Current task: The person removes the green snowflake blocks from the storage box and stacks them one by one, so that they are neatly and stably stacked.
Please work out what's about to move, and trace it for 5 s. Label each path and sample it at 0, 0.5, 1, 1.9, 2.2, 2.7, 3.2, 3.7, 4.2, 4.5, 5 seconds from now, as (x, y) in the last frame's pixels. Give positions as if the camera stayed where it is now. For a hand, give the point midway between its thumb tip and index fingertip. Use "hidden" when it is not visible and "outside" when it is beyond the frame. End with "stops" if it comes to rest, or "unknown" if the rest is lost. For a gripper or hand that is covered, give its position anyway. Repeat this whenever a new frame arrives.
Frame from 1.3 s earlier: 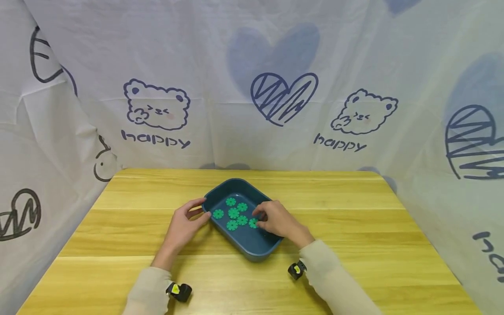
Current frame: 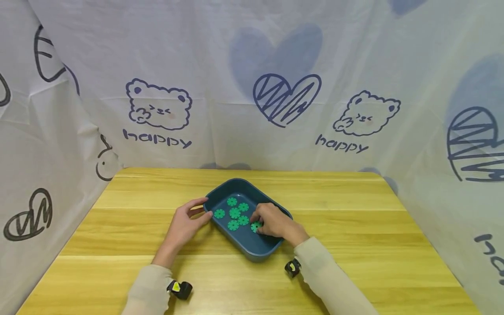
green snowflake block: (256, 227) (256, 229) (257, 228) (283, 214) (295, 214) (309, 216) (314, 217) (316, 218) (318, 221) (319, 223) (318, 226)
right hand: (251, 223) (253, 225) (253, 225) (279, 214) (290, 213) (304, 215) (308, 215) (311, 216) (312, 219) (312, 221) (311, 224)

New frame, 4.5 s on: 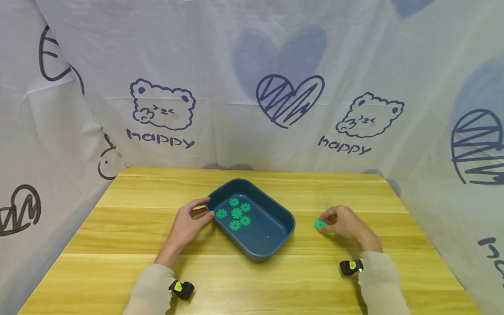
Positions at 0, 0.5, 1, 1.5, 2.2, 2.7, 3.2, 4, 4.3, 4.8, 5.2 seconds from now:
right hand: (314, 222) (313, 225) (313, 224) (307, 217) (276, 206) (246, 201) (234, 204) (235, 212) stops

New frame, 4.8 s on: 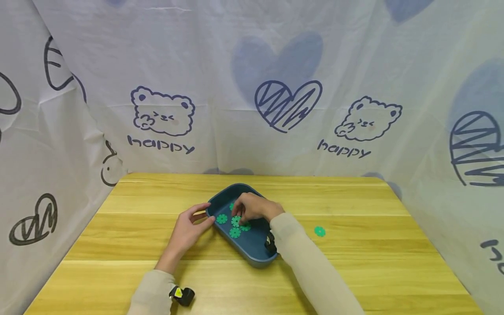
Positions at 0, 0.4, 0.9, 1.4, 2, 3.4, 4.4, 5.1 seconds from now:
green snowflake block: (236, 221) (236, 222) (235, 221) (237, 222) (237, 221) (263, 201) (306, 214) (317, 224)
right hand: (235, 217) (235, 218) (234, 216) (235, 215) (234, 219) (259, 202) (298, 213) (310, 221)

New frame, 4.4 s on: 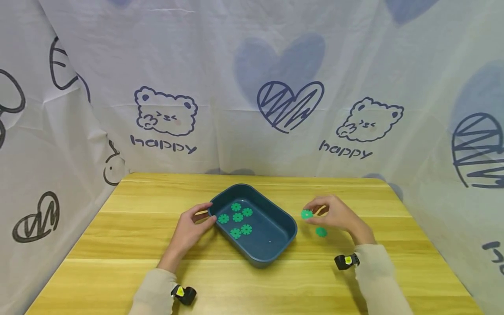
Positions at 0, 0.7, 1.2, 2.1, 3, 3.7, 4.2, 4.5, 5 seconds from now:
green snowflake block: (307, 214) (318, 224) (321, 227) stops
right hand: (300, 213) (311, 222) (313, 224) stops

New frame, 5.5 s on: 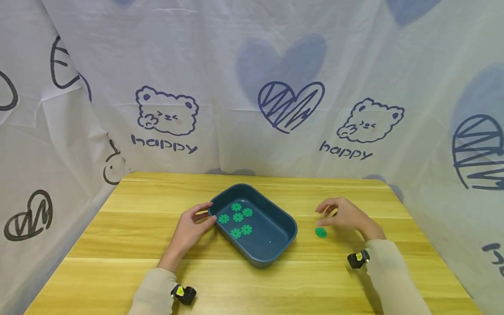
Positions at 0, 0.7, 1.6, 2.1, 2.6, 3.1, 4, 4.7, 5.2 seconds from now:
right hand: (312, 215) (279, 199) (244, 200) (234, 203) (228, 210) (224, 215) stops

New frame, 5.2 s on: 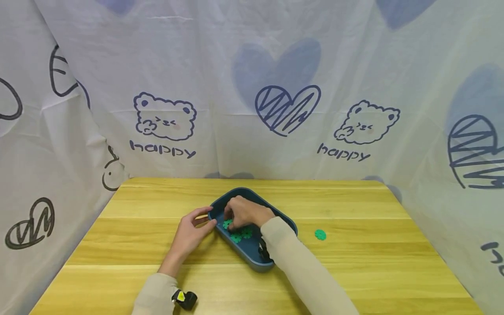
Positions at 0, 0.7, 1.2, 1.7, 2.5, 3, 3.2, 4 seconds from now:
green snowflake block: (228, 224) (238, 211) (252, 207) (270, 209) (299, 215) (312, 219) (314, 221) (317, 227)
right hand: (226, 221) (235, 210) (249, 206) (266, 209) (293, 215) (305, 220) (308, 221) (310, 224)

